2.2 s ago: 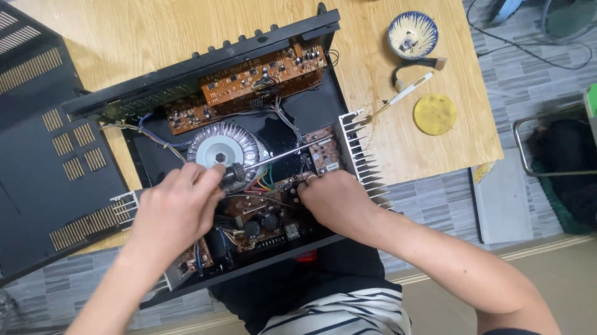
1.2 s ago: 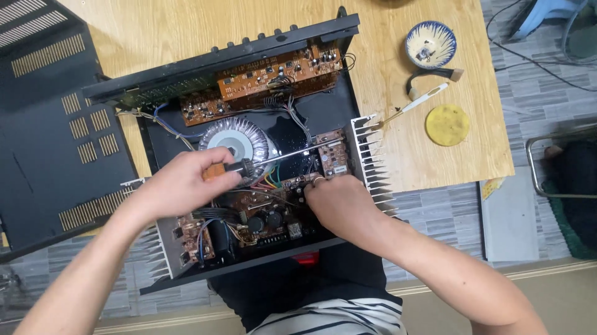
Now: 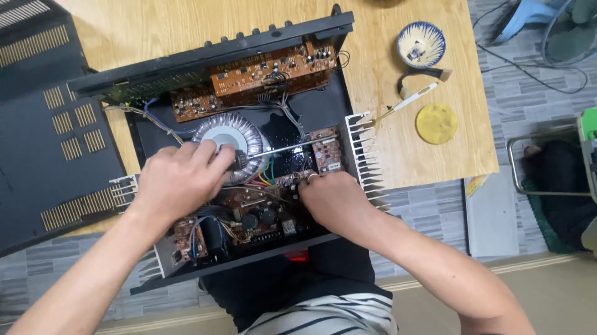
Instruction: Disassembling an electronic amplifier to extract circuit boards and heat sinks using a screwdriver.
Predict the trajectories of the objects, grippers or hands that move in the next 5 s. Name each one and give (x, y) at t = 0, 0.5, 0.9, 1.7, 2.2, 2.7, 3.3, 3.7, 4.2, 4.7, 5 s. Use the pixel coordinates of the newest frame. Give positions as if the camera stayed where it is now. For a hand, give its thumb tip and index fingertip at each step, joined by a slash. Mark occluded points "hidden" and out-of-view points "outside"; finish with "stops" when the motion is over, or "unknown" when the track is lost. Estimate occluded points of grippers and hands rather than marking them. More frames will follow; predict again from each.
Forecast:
orange-handled screwdriver: (250, 157) (255, 175) (256, 164) (256, 166) (255, 162) (255, 165) (254, 162) (259, 172) (259, 162) (258, 166) (259, 169)
left hand: (233, 174)/(224, 159) (225, 177)/(230, 176) (236, 177)/(223, 171) (229, 185)/(219, 182) (220, 164)/(224, 169) (218, 146)/(224, 163) (207, 140)/(209, 148) (209, 157)/(224, 174) (231, 178)/(224, 155) (218, 190)/(219, 178) (221, 195)/(226, 174)

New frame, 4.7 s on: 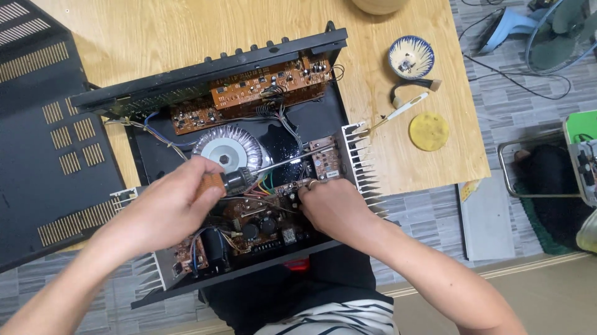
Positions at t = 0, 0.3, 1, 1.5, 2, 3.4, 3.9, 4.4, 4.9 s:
orange-handled screwdriver: (257, 172) (259, 175) (253, 166) (249, 172) (249, 175) (246, 172) (243, 176) (248, 177) (248, 182)
left hand: (219, 196)/(219, 185) (222, 201)/(227, 180) (218, 191)/(221, 171) (224, 189)/(211, 166) (218, 201)/(210, 182) (217, 190)/(213, 184) (215, 200)/(209, 183) (219, 199)/(214, 168) (228, 207)/(216, 185)
right hand: (307, 202)/(309, 198) (308, 205)/(308, 196) (293, 203)/(293, 194) (230, 183)/(234, 168) (237, 186)/(231, 168) (233, 187)/(224, 174) (239, 192)/(229, 173) (247, 186)/(235, 173) (237, 200)/(231, 181)

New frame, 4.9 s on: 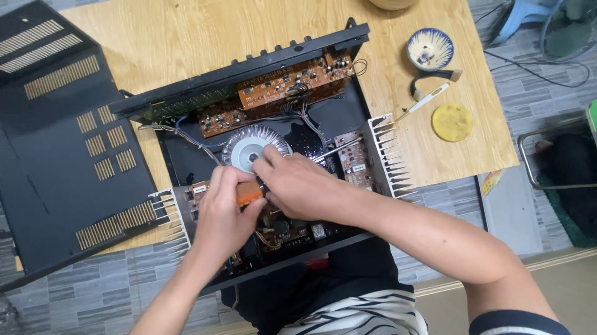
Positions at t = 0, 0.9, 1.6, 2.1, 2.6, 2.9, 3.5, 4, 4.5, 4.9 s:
orange-handled screwdriver: (280, 176) (286, 174) (433, 127) (418, 162) (422, 160) (418, 161) (422, 160) (476, 49) (447, 47) (467, 51)
left hand: (262, 201)/(251, 180) (260, 194)/(253, 184) (345, 185)/(325, 162) (347, 172)/(352, 167) (344, 172)/(350, 168) (345, 170)/(350, 167) (347, 170)/(350, 164) (347, 171)/(351, 163) (351, 171)/(353, 172) (360, 187)/(365, 165)
right hand: (271, 193)/(264, 175) (278, 184)/(269, 174) (400, 126)/(413, 122) (402, 152)/(400, 141) (405, 158)/(405, 145) (399, 154)/(400, 143) (399, 153)/(401, 141) (441, 52)/(451, 50) (425, 51)/(432, 48) (424, 48)/(443, 55)

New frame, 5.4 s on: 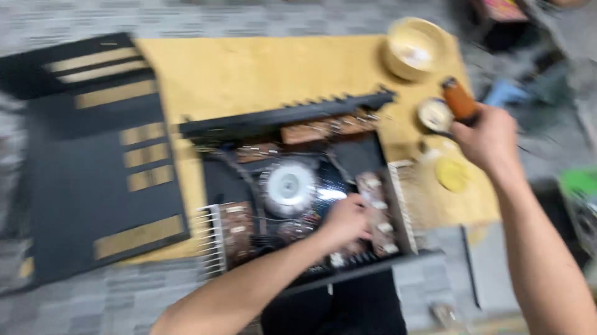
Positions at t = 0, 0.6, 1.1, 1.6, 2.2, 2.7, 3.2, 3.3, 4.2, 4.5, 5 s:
orange-handled screwdriver: (474, 123) (454, 243) (427, 280) (433, 277) (345, 313) (362, 297) (394, 249) (400, 229) (419, 200) (475, 231) (411, 303)
open black amplifier chassis: (306, 195) (306, 195) (308, 201) (307, 196) (301, 198) (308, 197) (314, 181) (311, 179) (315, 177) (317, 185) (312, 183)
left hand: (370, 216)/(373, 212) (379, 225)/(365, 205) (260, 118)/(243, 95) (259, 135)/(236, 122) (257, 132)/(234, 117) (254, 130)/(233, 119) (238, 151)/(215, 147) (237, 159)/(214, 158) (237, 188)/(214, 192) (247, 206)/(223, 204) (322, 275)/(328, 266)
right hand: (453, 127)/(458, 118) (419, 247)/(419, 226) (415, 269)/(413, 271) (417, 269)/(416, 270) (345, 298)/(343, 284) (357, 290)/(353, 262) (384, 243)/(383, 234) (389, 225)/(391, 228) (406, 187)/(407, 183) (446, 223)/(454, 218) (394, 304)/(395, 304)

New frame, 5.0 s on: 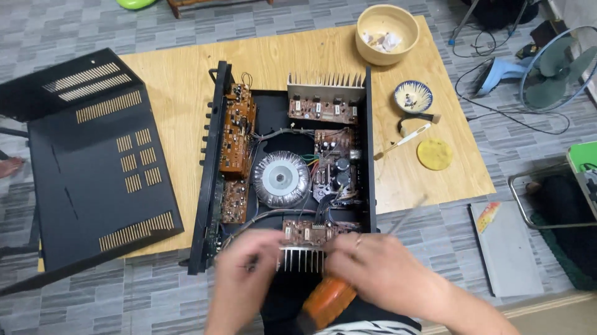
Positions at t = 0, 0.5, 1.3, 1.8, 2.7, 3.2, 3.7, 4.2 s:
orange-handled screwdriver: (356, 265) (415, 281) (406, 314) (400, 286) (374, 186) (374, 175) (366, 162) (361, 153)
left hand: (278, 246)/(282, 237) (334, 247)/(341, 256) (341, 214)/(354, 214) (355, 186)/(369, 194) (348, 114)/(356, 114) (342, 110)/(339, 113) (337, 108)/(334, 112) (334, 111)/(332, 118)
right hand: (342, 267)/(340, 267) (375, 309)/(388, 272) outside (396, 329)/(395, 324) (379, 218)/(389, 189) (373, 206)/(386, 181) (362, 190)/(377, 165) (354, 180)/(369, 152)

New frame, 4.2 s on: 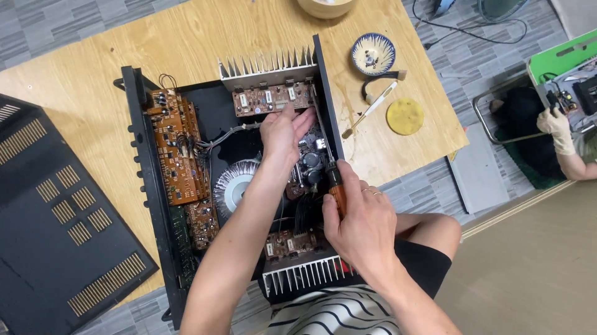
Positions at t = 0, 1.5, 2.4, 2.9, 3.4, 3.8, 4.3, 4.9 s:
orange-handled screwdriver: (331, 166) (329, 165) (327, 164) (325, 162) (330, 161) (328, 169) (321, 178) (318, 186)
right hand: (330, 199)/(340, 164) (329, 198)/(338, 165) (326, 193)/(334, 162) (325, 196)/(337, 164) (323, 193)/(347, 181) (320, 204)/(341, 197) (306, 208)/(326, 202) (310, 222)/(330, 194)

